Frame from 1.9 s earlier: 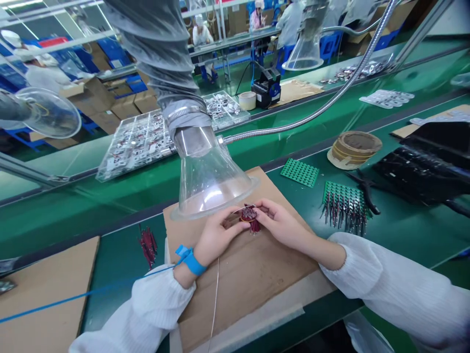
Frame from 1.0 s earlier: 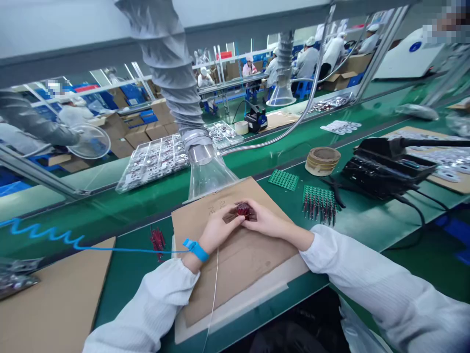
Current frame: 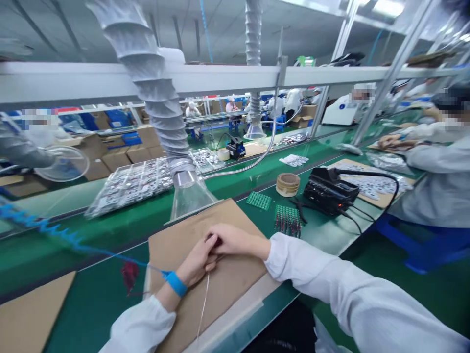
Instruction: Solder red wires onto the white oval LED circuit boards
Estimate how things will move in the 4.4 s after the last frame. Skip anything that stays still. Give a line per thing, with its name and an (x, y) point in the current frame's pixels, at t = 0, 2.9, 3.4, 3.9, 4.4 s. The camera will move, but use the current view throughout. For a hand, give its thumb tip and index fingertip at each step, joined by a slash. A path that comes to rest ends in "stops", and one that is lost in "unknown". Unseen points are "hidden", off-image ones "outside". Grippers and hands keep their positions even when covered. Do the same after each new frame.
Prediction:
bundle of red wires: (214, 239) hidden hidden hidden (233, 212)
thin silver solder wire: (207, 287) hidden hidden (215, 275) (210, 289)

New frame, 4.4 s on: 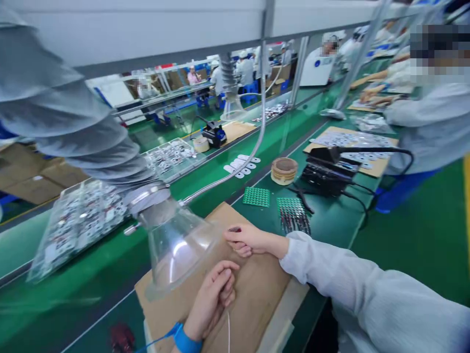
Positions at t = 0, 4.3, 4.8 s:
bundle of red wires: (234, 230) (277, 188) (277, 188)

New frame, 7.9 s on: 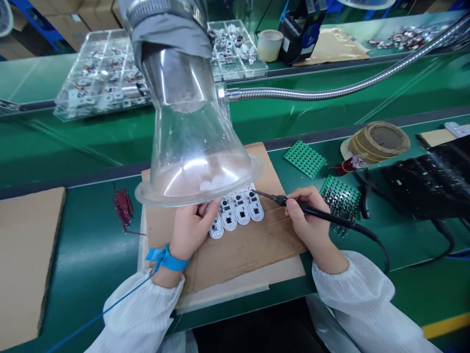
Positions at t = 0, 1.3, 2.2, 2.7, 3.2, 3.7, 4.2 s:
black soldering iron: (301, 207) (301, 206) (297, 207) (290, 207) (289, 208) (285, 207) (297, 213)
thin silver solder wire: hidden (191, 261) (179, 262) (179, 260) (177, 261) (178, 259) (167, 257)
left hand: (216, 201)/(210, 202) (216, 202)/(208, 211) (200, 198)/(184, 213) (203, 200)/(185, 214) (199, 200)/(182, 214) (202, 201)/(188, 213) (187, 199)/(187, 200)
right hand: (286, 199)/(287, 199) (287, 198)/(288, 200) (284, 194)/(283, 202) (273, 198)/(274, 202) (274, 200)/(276, 204) (268, 200)/(271, 203) (280, 197)/(276, 206)

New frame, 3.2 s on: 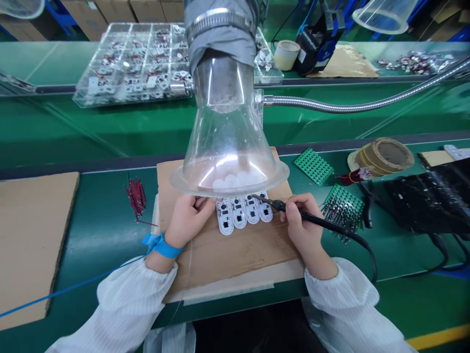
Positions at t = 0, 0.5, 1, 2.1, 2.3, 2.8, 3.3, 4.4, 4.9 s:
black soldering iron: (300, 212) (295, 211) (310, 217) (287, 215) (286, 215) (284, 216) (282, 218) (275, 220) (269, 221)
thin silver solder wire: (191, 254) (191, 253) (180, 250) (180, 251) (180, 251) (179, 252) (178, 253) (170, 251) (171, 251)
left hand: (213, 197)/(197, 209) (216, 199)/(202, 209) (203, 195)/(201, 196) (204, 199)/(201, 202) (204, 200)/(202, 203) (202, 199)/(199, 201) (201, 200)/(199, 201) (195, 200)/(192, 201) (195, 202)/(191, 202)
right hand: (286, 203)/(286, 207) (279, 203)/(281, 206) (294, 201)/(289, 209) (271, 208)/(270, 206) (271, 208)/(271, 206) (269, 209)/(269, 205) (264, 210)/(265, 207) (260, 212)/(260, 210) (251, 216)/(252, 211)

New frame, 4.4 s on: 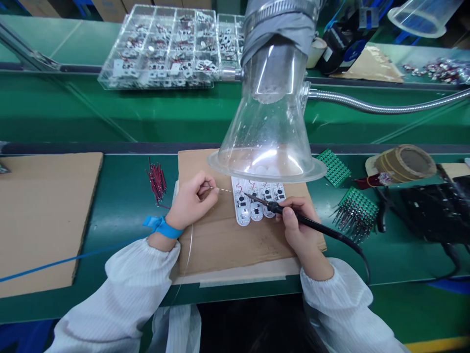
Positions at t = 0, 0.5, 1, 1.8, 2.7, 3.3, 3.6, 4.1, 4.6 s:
black soldering iron: (295, 216) (289, 217) (289, 219) (346, 245) (345, 247) (341, 248) (338, 248) (336, 248) (329, 247)
thin silver solder wire: (192, 236) (192, 236) (191, 235) (236, 258) (236, 257) (236, 257) (236, 258) (250, 207) (258, 209)
left hand: (215, 190)/(212, 191) (215, 192)/(212, 192) (213, 189)/(211, 190) (266, 213)/(266, 214) (266, 214)/(266, 215) (265, 214)/(266, 216) (267, 215)/(266, 217) (254, 210)/(254, 211) (257, 212)/(258, 213)
right hand: (281, 207)/(279, 205) (271, 210)/(271, 206) (271, 212)/(272, 207) (339, 232)/(330, 235) (336, 234)/(330, 236) (331, 235)/(326, 236) (326, 234)/(322, 235) (328, 235)/(319, 236) (318, 235)/(313, 236)

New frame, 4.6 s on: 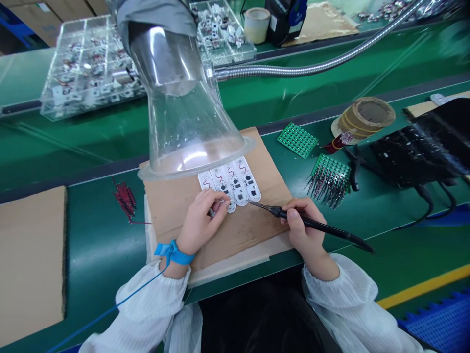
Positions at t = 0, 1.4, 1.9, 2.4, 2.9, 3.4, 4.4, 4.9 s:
black soldering iron: (299, 218) (293, 220) (293, 220) (285, 221) (283, 223) (282, 222) (279, 221) (272, 227)
thin silver solder wire: (227, 199) (227, 201) (217, 204) (218, 207) (219, 208) (219, 208) (206, 212) (208, 214)
left hand: (226, 202)/(228, 203) (226, 204)/(228, 206) (208, 207)/(213, 206) (216, 210)/(215, 209) (216, 211)/(215, 211) (216, 210)/(216, 211) (198, 213)/(205, 211) (201, 216)/(201, 216)
right hand: (287, 209)/(284, 211) (279, 212)/(277, 212) (286, 211)/(280, 213) (275, 211)/(271, 214) (271, 215)/(268, 216) (269, 215)/(267, 214) (271, 212)/(267, 214) (261, 218)/(258, 219)

